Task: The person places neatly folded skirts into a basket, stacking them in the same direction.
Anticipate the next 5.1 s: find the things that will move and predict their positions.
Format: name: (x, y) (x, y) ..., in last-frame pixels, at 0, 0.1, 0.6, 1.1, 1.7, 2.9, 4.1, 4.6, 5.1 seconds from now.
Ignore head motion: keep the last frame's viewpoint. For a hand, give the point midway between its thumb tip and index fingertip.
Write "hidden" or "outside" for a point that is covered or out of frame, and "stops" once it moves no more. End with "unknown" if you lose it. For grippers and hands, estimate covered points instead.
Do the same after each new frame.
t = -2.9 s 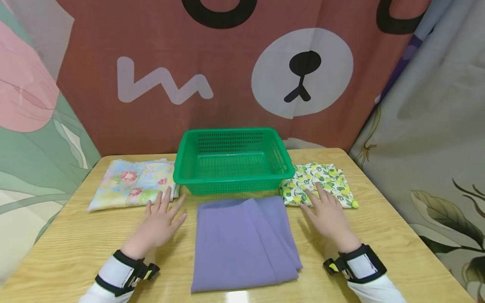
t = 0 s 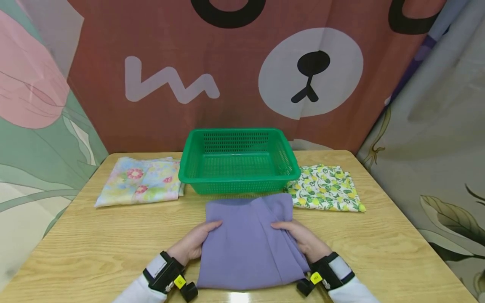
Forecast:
folded purple skirt: (251, 242) (251, 242) (251, 226) (251, 186) (254, 147) (243, 159) (240, 168) stops
left hand: (225, 222) (224, 221) (220, 208) (216, 185) (218, 143) (218, 156) (215, 171) (214, 157) (217, 176)
right hand: (273, 222) (274, 221) (279, 212) (285, 179) (284, 138) (270, 159) (270, 164) (268, 158) (273, 171)

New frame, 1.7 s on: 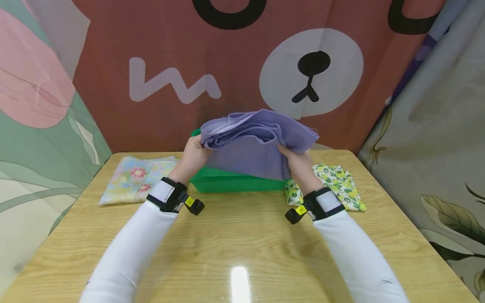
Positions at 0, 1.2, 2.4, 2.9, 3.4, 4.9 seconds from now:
folded purple skirt: (254, 146) (243, 158) (240, 168) stops
left hand: (219, 142) (219, 156) (216, 170) (216, 157) (218, 175) (215, 236)
right hand: (284, 137) (270, 158) (271, 163) (268, 157) (273, 170) (305, 232)

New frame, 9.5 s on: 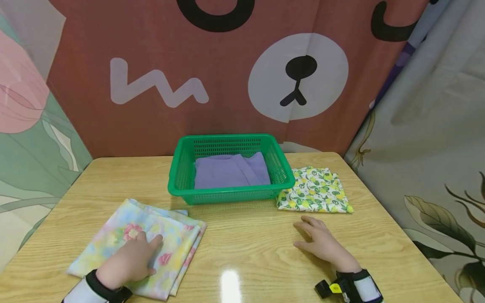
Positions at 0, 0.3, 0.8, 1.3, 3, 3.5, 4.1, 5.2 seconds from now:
folded pastel floral skirt: (141, 247) (155, 250) (176, 253) (195, 253) (250, 255) (250, 257) (250, 257) (254, 256)
left hand: (162, 259) (172, 264) (196, 264) (217, 265) (277, 268) (236, 235) (203, 232) (229, 244)
right hand: (296, 235) (296, 235) (295, 235) (296, 235) (297, 235) (297, 236) (295, 234) (278, 234)

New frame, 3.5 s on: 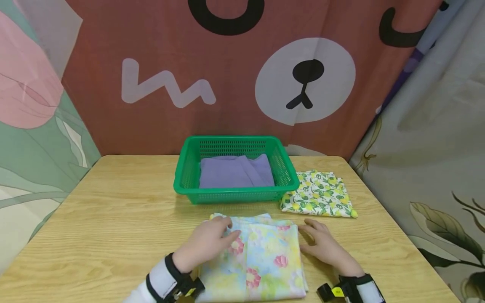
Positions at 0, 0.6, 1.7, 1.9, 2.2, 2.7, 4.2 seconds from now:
folded pastel floral skirt: (252, 257) (252, 257) (257, 257) (257, 257) (257, 256) (256, 252) (245, 178)
left hand: (239, 235) (207, 231) (232, 243) (233, 240) (230, 237) (230, 233) (211, 174)
right hand: (300, 238) (298, 236) (280, 235) (280, 236) (281, 238) (284, 233) (283, 177)

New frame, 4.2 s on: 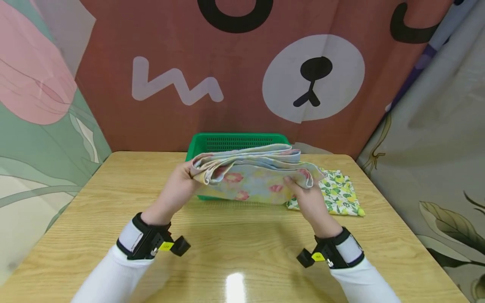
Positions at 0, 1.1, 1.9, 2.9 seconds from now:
folded pastel floral skirt: (252, 174) (240, 160) (237, 164) (237, 168)
left hand: (219, 170) (210, 148) (213, 154) (217, 163)
right hand: (290, 174) (268, 163) (259, 168) (270, 160)

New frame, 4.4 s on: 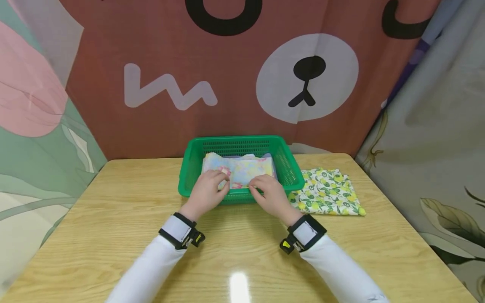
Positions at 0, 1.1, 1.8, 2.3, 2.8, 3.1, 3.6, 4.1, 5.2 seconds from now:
folded lemon-print skirt: (325, 191) (325, 191) (325, 191) (325, 191) (325, 191) (322, 193) (322, 193) (324, 201) (328, 234)
left hand: (231, 182) (224, 234) (220, 243) stops
right hand: (251, 187) (275, 225) (280, 240) (288, 227) (321, 194) (315, 194) (312, 197) (319, 206) (319, 238)

